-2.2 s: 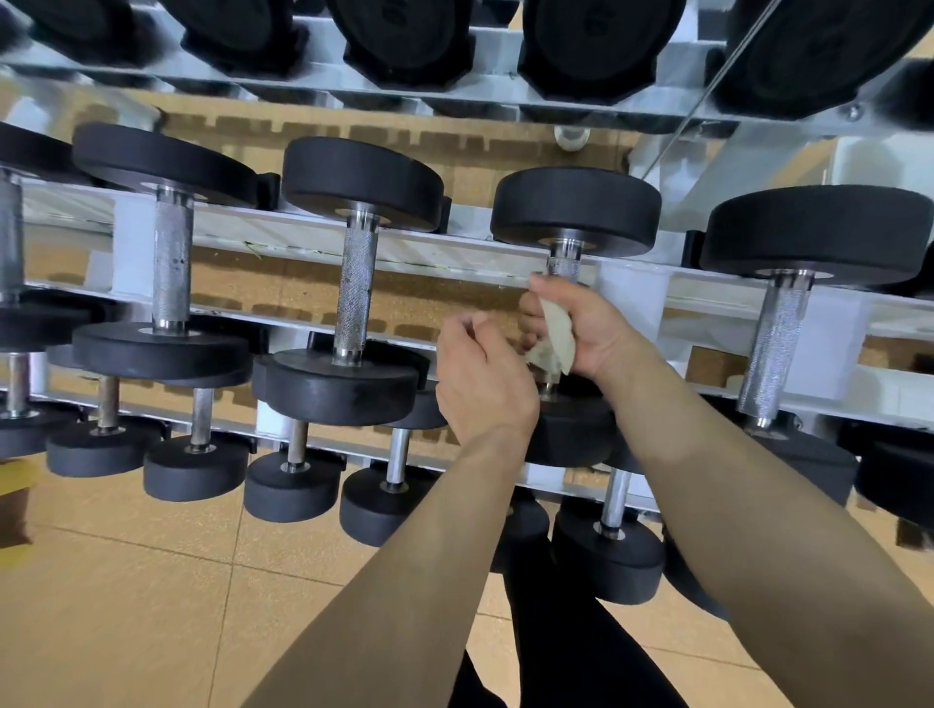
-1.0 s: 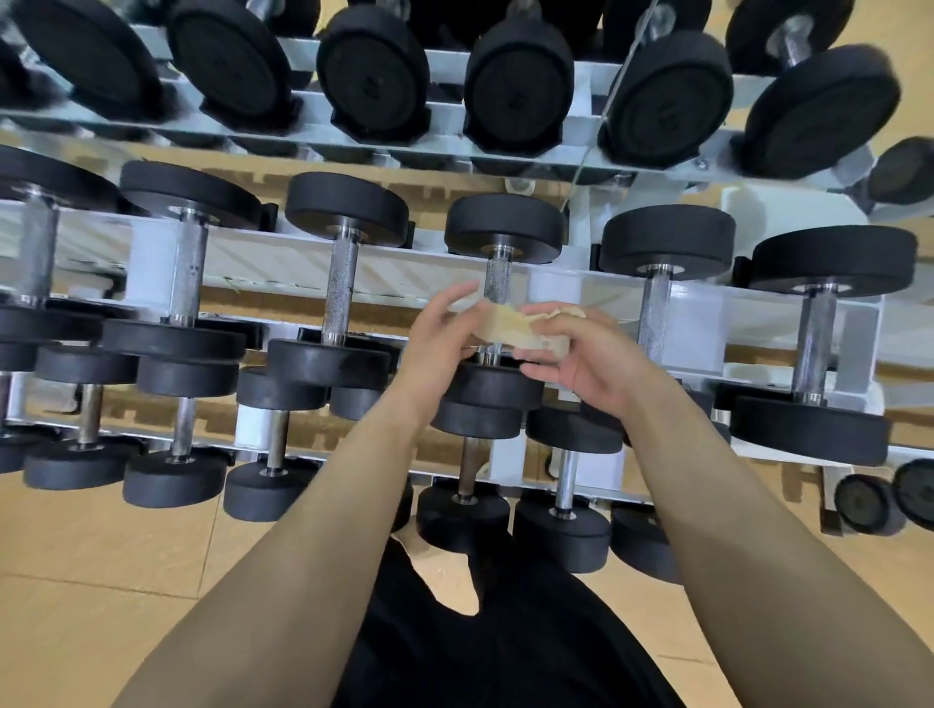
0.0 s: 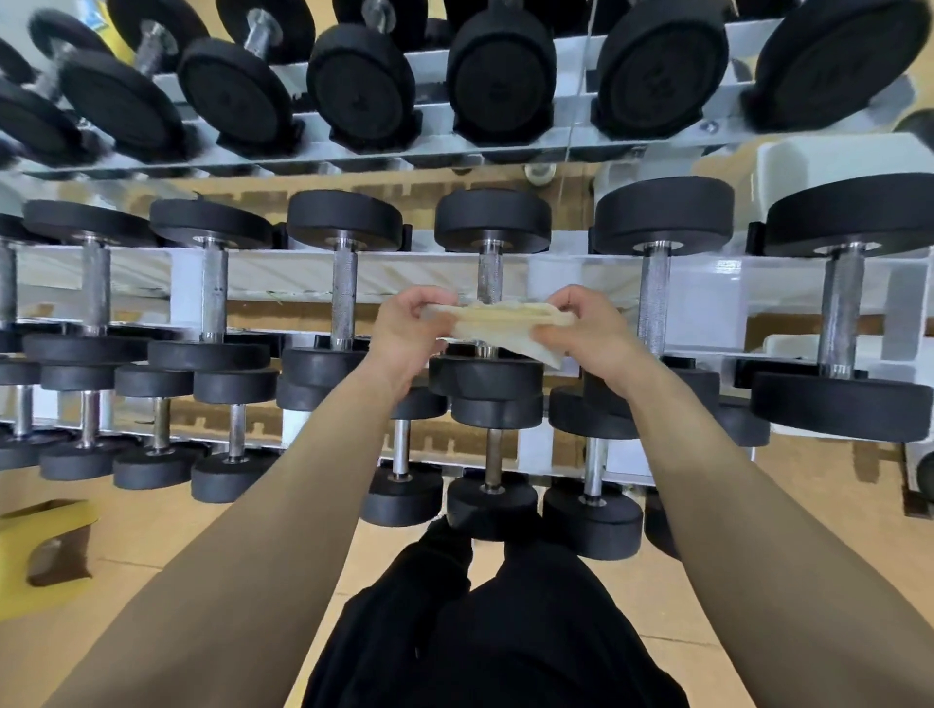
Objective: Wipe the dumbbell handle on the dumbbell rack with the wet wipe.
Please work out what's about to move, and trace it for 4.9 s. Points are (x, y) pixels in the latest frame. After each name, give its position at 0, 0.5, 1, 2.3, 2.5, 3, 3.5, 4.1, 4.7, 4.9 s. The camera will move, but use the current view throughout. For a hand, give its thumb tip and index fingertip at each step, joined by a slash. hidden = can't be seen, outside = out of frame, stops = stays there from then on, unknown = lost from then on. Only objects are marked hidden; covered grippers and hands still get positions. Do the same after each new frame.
pale yellowish wet wipe: (504, 324) (524, 323) (486, 334) (496, 340) (468, 337) (480, 318) (469, 329) (469, 317) (478, 319) (482, 328)
left hand: (451, 321)/(458, 301) (514, 331)/(462, 325) (475, 330)/(464, 322) (530, 338)/(499, 333) (488, 343)/(491, 317) (480, 292)/(487, 306) (484, 302)/(464, 324) (458, 322)/(458, 318) (463, 291)/(462, 298) (461, 317)/(453, 321)
right hand: (530, 328)/(541, 312) (543, 339)/(566, 318) (538, 335)/(529, 319) (541, 335)/(539, 322) (540, 335)/(538, 322) (538, 335)/(534, 323) (536, 329)/(529, 319) (496, 313)/(499, 304) (493, 296)/(501, 300) (481, 334)/(500, 330)

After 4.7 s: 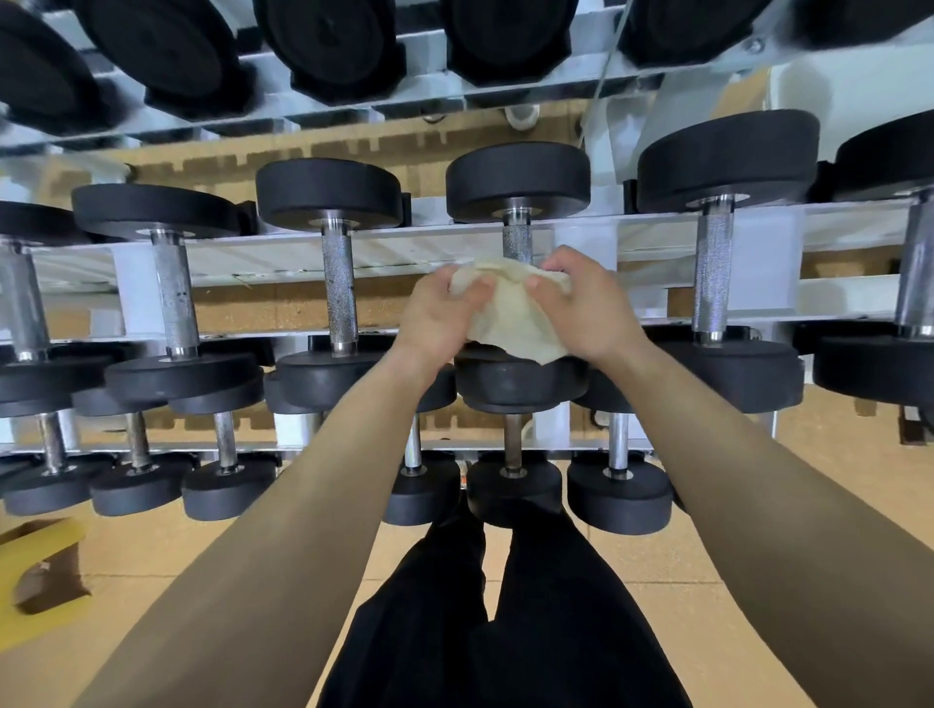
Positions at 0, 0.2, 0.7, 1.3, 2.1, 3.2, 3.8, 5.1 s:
pale yellowish wet wipe: (512, 308) (514, 316) (517, 312) (517, 293) (512, 296) (741, 351) (804, 301) (692, 278)
left hand: (491, 275)/(489, 284) (484, 304)/(475, 309) (474, 317)/(465, 310) (475, 280)/(467, 273) (449, 299)/(447, 301) (684, 273)/(674, 289) (728, 250)/(716, 234) (664, 285)/(672, 289)
right hand: (529, 278)/(538, 283) (516, 326)/(538, 317) (546, 298)/(561, 315) (551, 292)/(565, 299) (564, 290)/(563, 306) (879, 301)/(844, 306) outside/(887, 249) (669, 236)/(669, 244)

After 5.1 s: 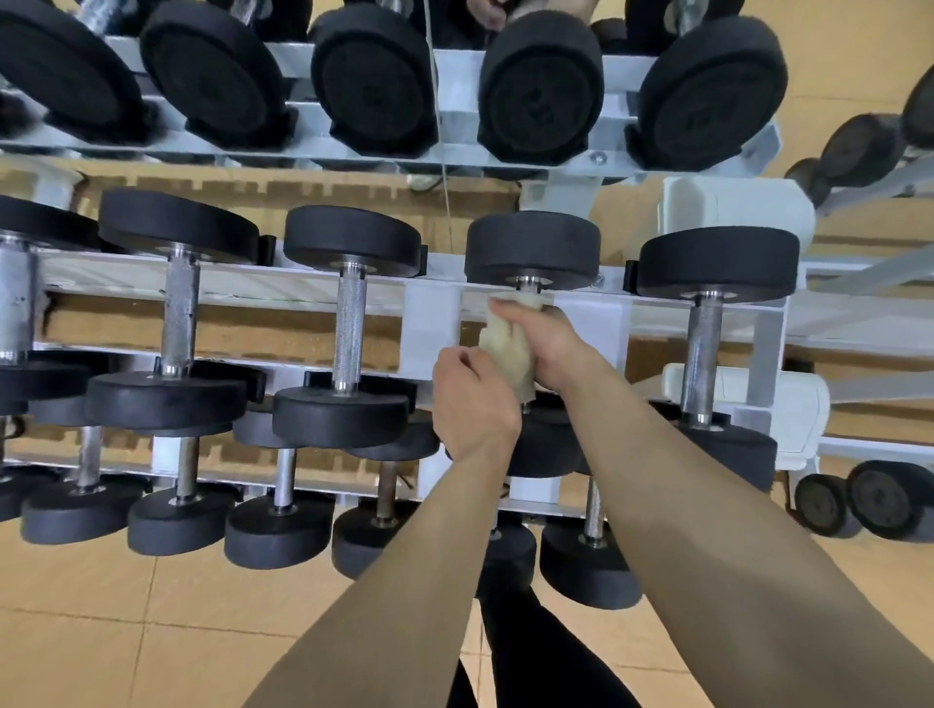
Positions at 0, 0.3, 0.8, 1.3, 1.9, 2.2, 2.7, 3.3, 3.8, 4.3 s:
pale yellowish wet wipe: (508, 347) (511, 344) (510, 340) (514, 325) (518, 339) (548, 333) (549, 361) (540, 347) (531, 320) (528, 381)
left hand: (465, 350)/(477, 355) (468, 346)/(478, 356) (465, 348)/(479, 355) (465, 350)/(477, 357) (466, 348)/(478, 356) (490, 349)/(490, 348) (508, 359)/(508, 348) (510, 345)/(499, 345) (492, 351)/(506, 350) (473, 356)/(482, 359)
right hand: (485, 307)/(493, 315) (490, 297)/(493, 303) (488, 305)/(492, 308) (488, 321)/(495, 325) (490, 343)/(495, 353) (552, 351)/(533, 362) (571, 386)/(539, 369) (585, 345)/(584, 338) (550, 318)/(535, 307) (535, 375)/(530, 376)

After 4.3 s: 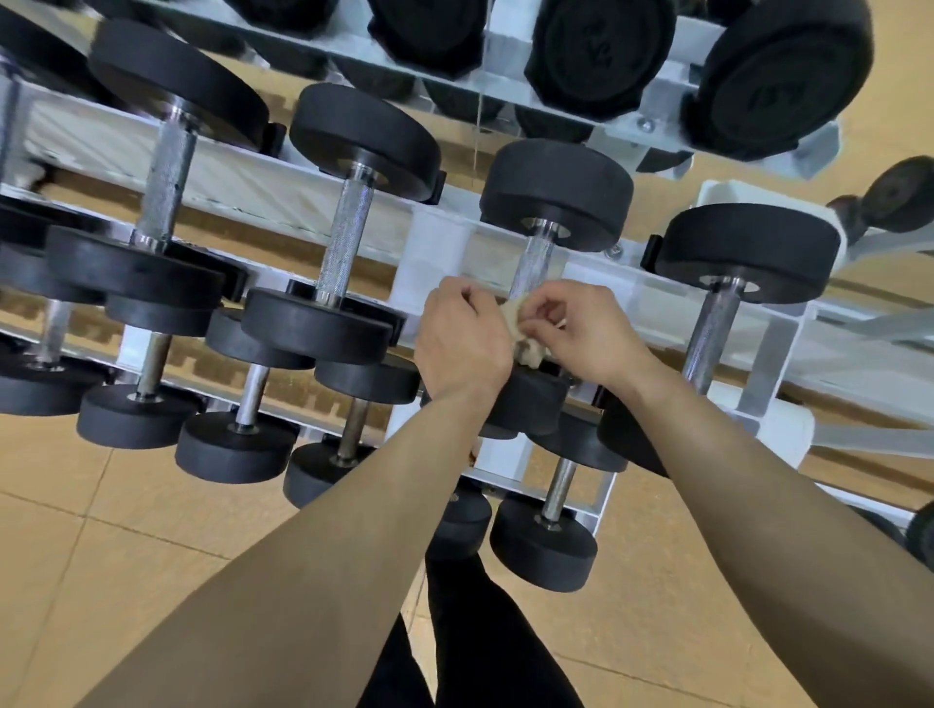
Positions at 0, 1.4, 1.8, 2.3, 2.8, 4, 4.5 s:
pale yellowish wet wipe: (521, 330) (514, 337) (506, 273) hidden hidden (525, 339) (532, 319)
left hand: (469, 288)/(478, 295) (448, 283)/(464, 300) (446, 284)/(464, 301) (450, 282)/(466, 301) (451, 284)/(469, 304) (452, 285)/(470, 306) (467, 285)/(481, 298)
right hand: (529, 326)/(524, 324) (513, 336)/(514, 342) (519, 262)/(517, 257) (539, 320)/(504, 315) (546, 288)/(508, 294) (535, 338)/(519, 339) (543, 334)/(538, 341)

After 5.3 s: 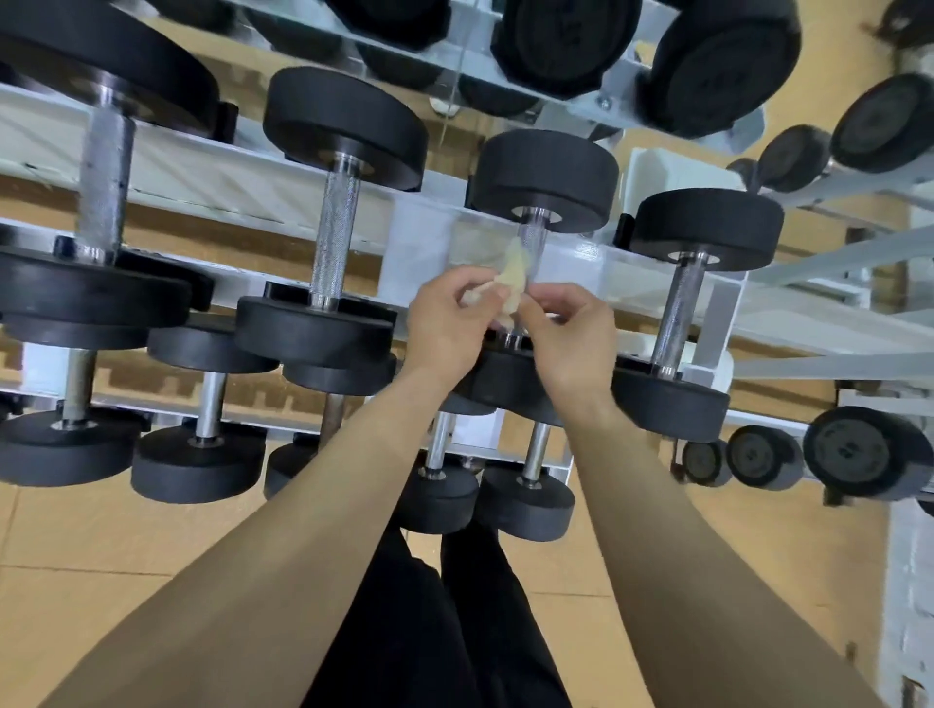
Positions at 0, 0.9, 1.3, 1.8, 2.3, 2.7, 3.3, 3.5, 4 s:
pale yellowish wet wipe: (505, 283) (509, 281) (537, 245) (544, 250) (530, 289) (532, 300) (492, 306) (512, 230) (495, 305)
left hand: (497, 285)/(499, 281) (480, 296)/(498, 298) (523, 238)/(554, 251) (516, 233)/(542, 234) (510, 291)/(535, 286) (483, 301)/(523, 293) (474, 296)/(492, 293) (489, 226)/(505, 215) (473, 305)/(486, 319)
right hand: (528, 297)/(524, 298) (561, 332)/(533, 330) (562, 332)/(534, 334) stops

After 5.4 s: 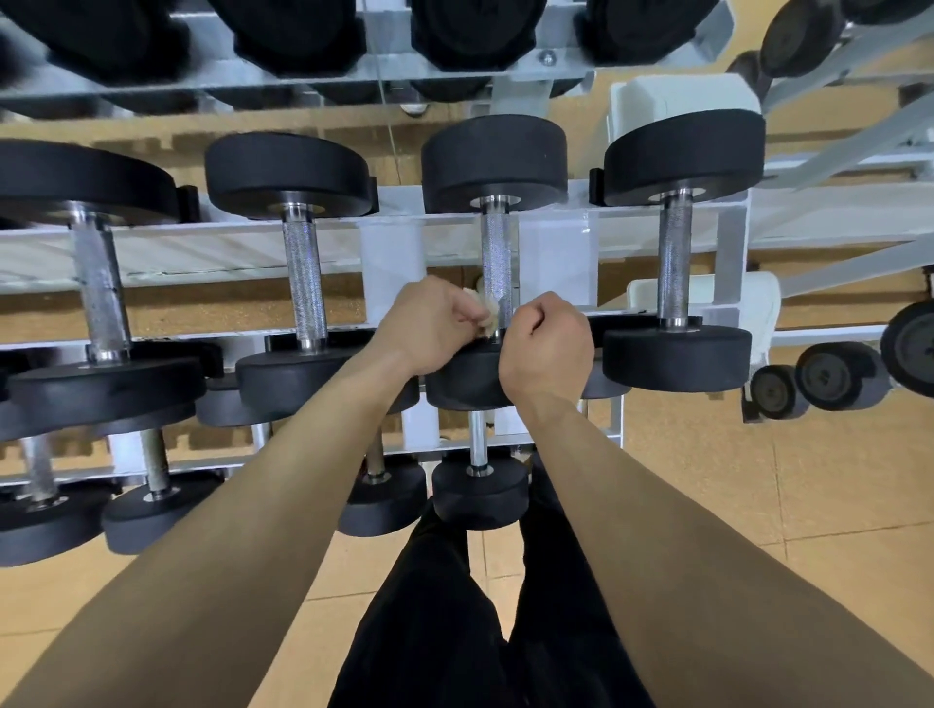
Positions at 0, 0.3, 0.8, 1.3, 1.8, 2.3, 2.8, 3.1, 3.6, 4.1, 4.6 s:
pale yellowish wet wipe: (483, 308) (508, 315) (706, 311) (811, 326) (726, 234) (691, 242) (673, 292) (680, 287) (689, 260) (687, 233) (686, 241)
left hand: (468, 327)/(482, 333) (487, 308)/(510, 306) (659, 292)/(679, 274) (802, 272)/(789, 287) (659, 285)/(650, 283) (633, 290)/(636, 297) (632, 289)/(636, 296) (634, 288)/(643, 297) (633, 291)/(648, 300) stops
right hand: (541, 307)/(521, 324) (539, 303)/(520, 315) (730, 323)/(732, 294) (831, 339)/(815, 276) (743, 220)/(729, 211) (697, 234)/(672, 207) (685, 286)/(680, 282) (689, 275)/(689, 279) (690, 248)/(698, 251) (687, 223)/(698, 217) (679, 240)/(693, 228)

